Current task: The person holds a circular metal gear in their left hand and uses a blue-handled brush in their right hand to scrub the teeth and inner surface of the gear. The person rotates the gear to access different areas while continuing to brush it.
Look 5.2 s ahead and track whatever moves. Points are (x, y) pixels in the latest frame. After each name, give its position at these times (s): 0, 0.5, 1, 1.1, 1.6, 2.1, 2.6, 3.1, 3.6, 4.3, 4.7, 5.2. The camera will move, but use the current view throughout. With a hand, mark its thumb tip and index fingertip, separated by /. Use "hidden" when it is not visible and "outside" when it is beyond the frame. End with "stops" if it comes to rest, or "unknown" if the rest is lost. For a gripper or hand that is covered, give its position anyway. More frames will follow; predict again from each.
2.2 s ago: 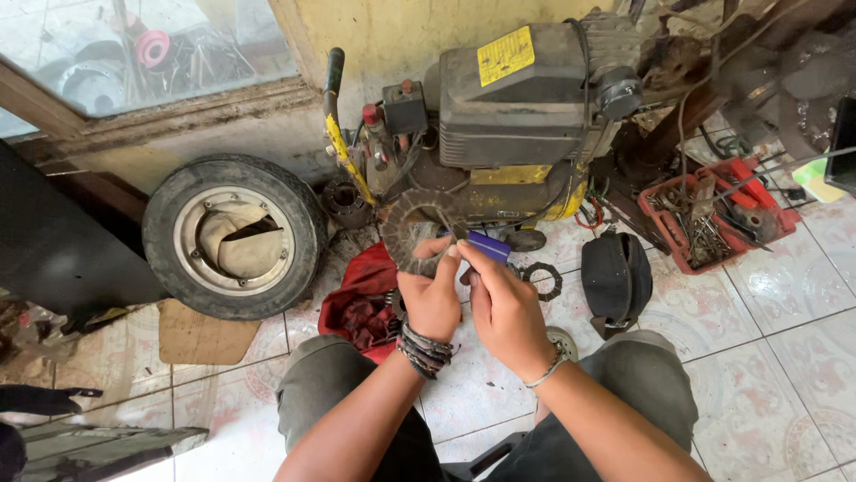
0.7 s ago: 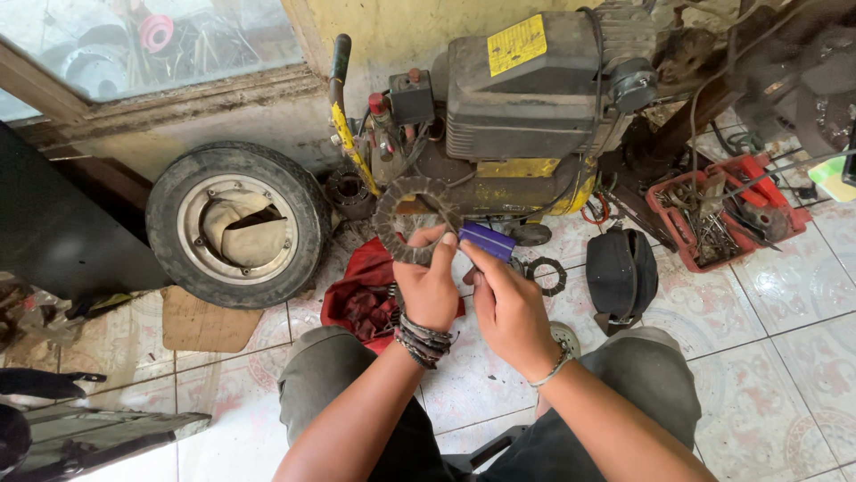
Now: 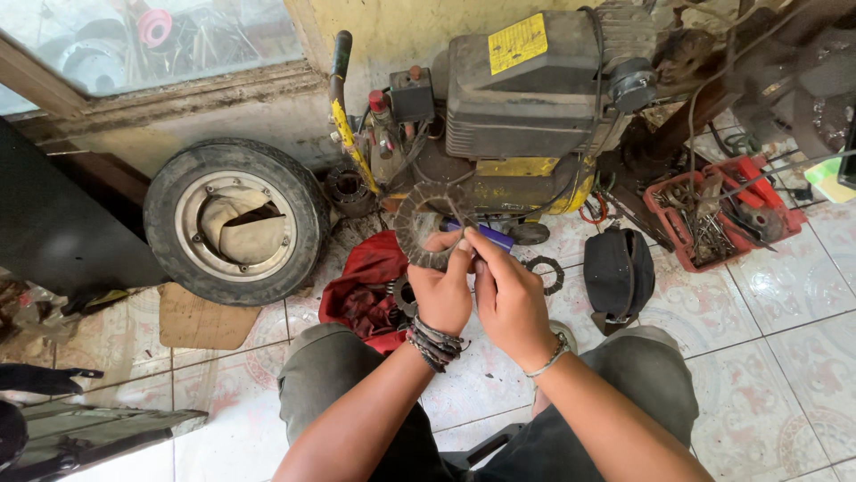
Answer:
toothed metal ring gear (clutch plate): (435, 225) (409, 217) (433, 225) (417, 217) (419, 208) (427, 206) (424, 206) (428, 213) (416, 215) (416, 220) (427, 225) (425, 231)
thin metal file: (461, 221) (456, 242) (460, 223) (458, 231) (476, 224) (484, 221) (463, 229) (460, 225) (452, 228) stops
left hand: (467, 245)/(471, 240) (441, 234)/(445, 229) (467, 241)/(471, 238) (451, 231)/(457, 227) (430, 227)/(450, 226) (442, 223)/(459, 225) (439, 228)/(452, 229) (447, 224)/(458, 225) (436, 226)/(451, 229) (438, 232)/(449, 238) (446, 245)/(457, 248) (445, 248)/(458, 249)
right hand: (484, 258)/(465, 228) (481, 280)/(462, 250) (483, 260)/(464, 229) (486, 271)/(467, 240) (500, 265)/(486, 238) (508, 259)/(493, 229) (487, 267)/(468, 231) (484, 266)/(463, 233) (478, 266)/(456, 236) (474, 268)/(453, 238) stops

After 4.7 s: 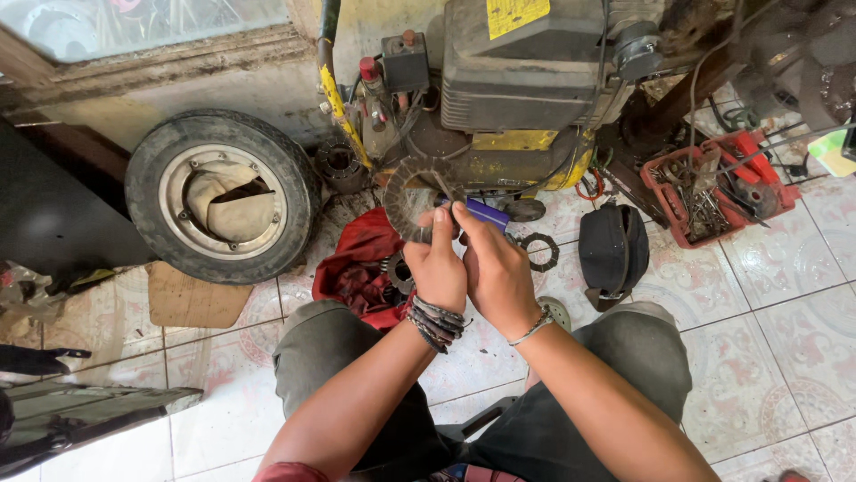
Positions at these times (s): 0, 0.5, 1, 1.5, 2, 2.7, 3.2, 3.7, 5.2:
toothed metal ring gear (clutch plate): (423, 199) (421, 205) (413, 201) (402, 198) (396, 195) (406, 197) (338, 176) (419, 174) (422, 193)
thin metal file: (448, 194) (449, 201) (447, 204) (447, 210) (441, 213) (444, 211) (449, 209) (478, 206) (455, 194)
left hand: (443, 220)/(453, 223) (442, 222)/(455, 224) (436, 221)/(446, 232) (424, 211)/(435, 219) (418, 218)/(432, 222) (424, 209)/(436, 215) (358, 189)/(375, 186) (437, 183)/(455, 191) (443, 224)/(455, 233)
right hand: (472, 233)/(449, 202) (469, 238)/(449, 208) (467, 238)/(444, 209) (466, 244)/(445, 213) (462, 250)/(442, 220) (461, 248)/(442, 214) (474, 253)/(451, 220) (503, 239)/(490, 211) (475, 240)/(458, 201)

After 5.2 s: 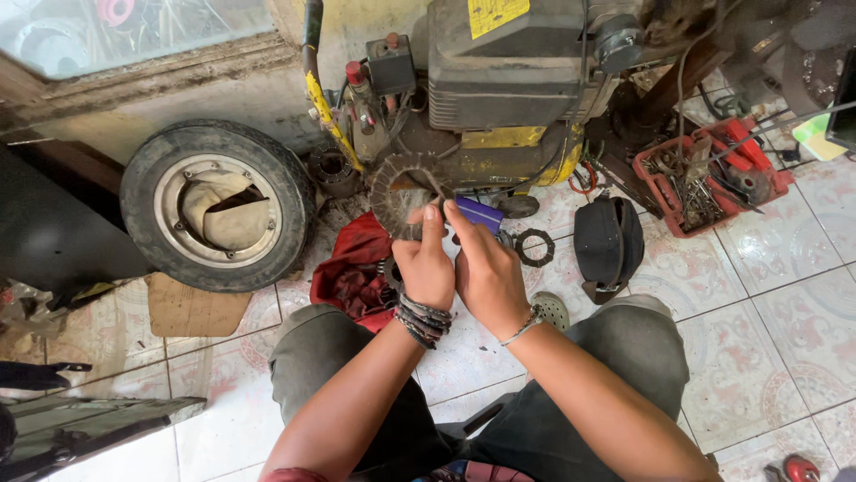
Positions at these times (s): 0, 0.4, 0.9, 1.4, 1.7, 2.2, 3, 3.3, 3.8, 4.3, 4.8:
toothed metal ring gear (clutch plate): (411, 194) (378, 183) (406, 166) (428, 175) (432, 175) (431, 179) (396, 174) (397, 175) (396, 178) (413, 185) (371, 164)
thin metal file: (441, 194) (432, 213) (491, 191) (479, 216) (481, 219) (481, 219) (447, 205) (448, 206) (448, 208) (452, 202) (442, 218)
left hand: (433, 224)/(445, 233) (401, 192)/(417, 192) (420, 189)/(431, 190) (432, 208)/(439, 212) (435, 210)/(443, 214) (435, 202)/(445, 207) (418, 188)/(432, 201) (418, 194)/(430, 204) (418, 190)/(434, 218) (436, 207)/(444, 207) (401, 182)/(413, 181)
right hand: (463, 238)/(444, 202) (461, 259)/(438, 227) (516, 229)/(498, 194) (521, 237)/(492, 224) (526, 242)/(495, 228) (524, 239)/(495, 226) (480, 250)/(455, 215) (481, 250)/(453, 214) (480, 254)/(453, 217) (481, 247)/(457, 208) (474, 262)/(449, 228)

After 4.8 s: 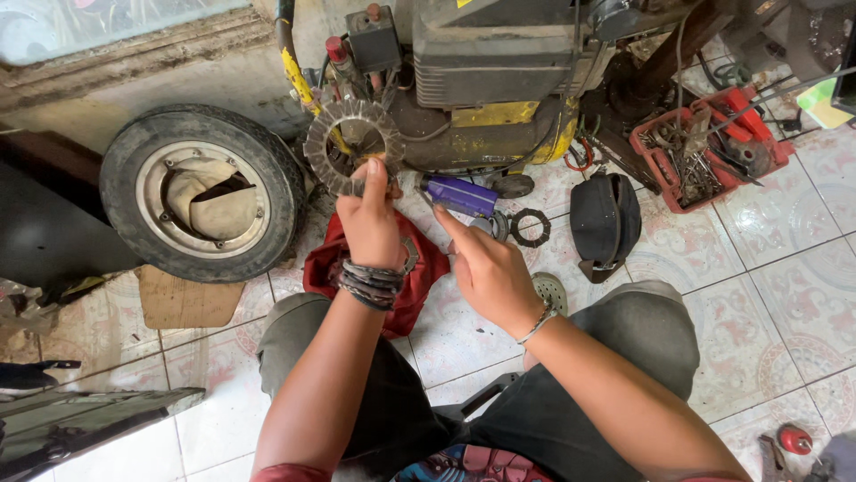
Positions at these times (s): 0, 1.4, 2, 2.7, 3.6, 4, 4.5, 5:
toothed metal ring gear (clutch plate): (353, 146) (408, 161) (379, 154) (388, 160) (403, 179) (341, 145) (411, 157) (401, 154)
thin metal file: (429, 201) (451, 203) (453, 199) (433, 185) (431, 178) (437, 181) (443, 182) (446, 197)
left hand: (386, 164)/(398, 163) (415, 194)/(422, 204) (398, 174)/(412, 172) (411, 180)/(424, 177) (404, 192)/(417, 196) (361, 166)/(379, 160) (424, 176)/(436, 179) (410, 183)/(418, 208)
right hand: (464, 246)/(437, 211) (500, 228)/(464, 206) (475, 237)/(459, 193) (460, 230)/(438, 191) (454, 225)/(430, 186) (470, 230)/(447, 191) (482, 220)/(450, 191) (496, 229)/(457, 205)

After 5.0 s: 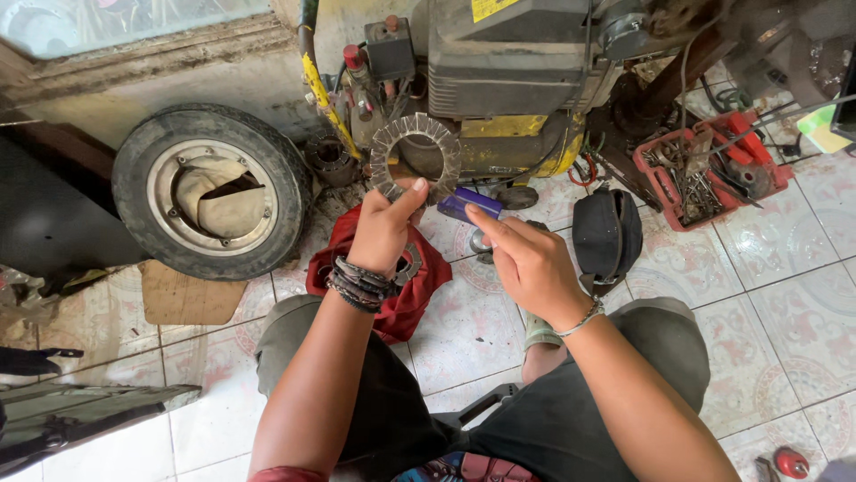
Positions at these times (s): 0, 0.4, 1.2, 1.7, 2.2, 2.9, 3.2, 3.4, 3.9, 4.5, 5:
toothed metal ring gear (clutch plate): (415, 159) (414, 168) (398, 156) (387, 156) (402, 167) (335, 152) (387, 152) (407, 157) (413, 156) (411, 157) (415, 163)
thin metal file: (457, 202) (452, 218) (466, 193) (441, 191) (441, 187) (426, 203) (471, 172) (482, 175) (477, 199) (476, 198) (464, 183)
left hand: (422, 188)/(429, 212) (418, 196)/(417, 219) (417, 178)/(430, 179) (406, 175)/(426, 190) (426, 182)/(435, 180) (360, 167)/(374, 163) (396, 195)/(409, 198) (420, 184)/(429, 205) (422, 186)/(431, 204) (422, 184)/(432, 192) (437, 182)/(451, 186)
right hand: (504, 236)/(468, 210) (501, 251)/(461, 229) (500, 238)/(475, 203) (470, 237)/(449, 200) (472, 235)/(448, 193) (469, 249)/(437, 212) (519, 214)/(484, 181) (534, 207)/(496, 182) (530, 220)/(491, 206) (527, 214)/(490, 200) (489, 230)/(470, 191)

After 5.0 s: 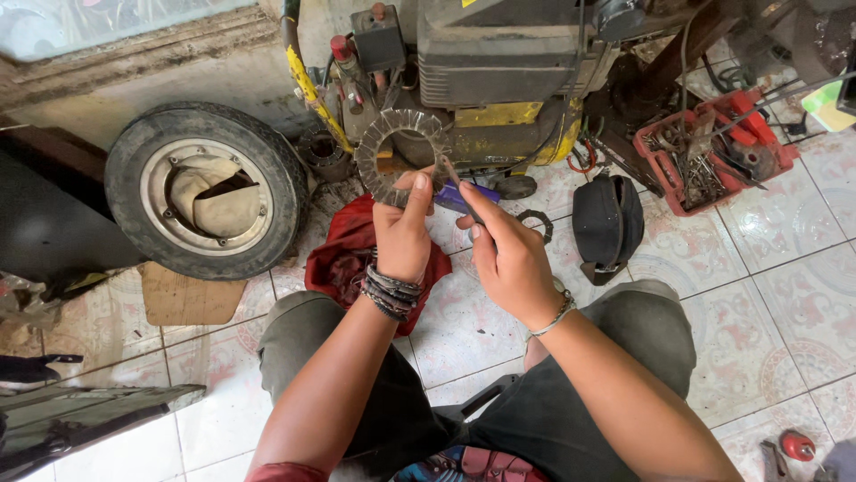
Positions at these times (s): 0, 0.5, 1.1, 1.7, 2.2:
toothed metal ring gear (clutch plate): (404, 157) (403, 160) (400, 164) (393, 163) (382, 165)
thin metal file: (455, 177) (449, 181) (444, 185) (440, 185) (433, 191)
left hand: (427, 176)/(441, 180) (426, 188)/(440, 182) (424, 182)/(438, 177) (417, 183)/(429, 176) (409, 191)/(424, 193)
right hand: (482, 224)/(461, 185) (474, 226)/(455, 187) (470, 228)/(449, 189) (468, 231)/(446, 194) (465, 237)/(437, 201)

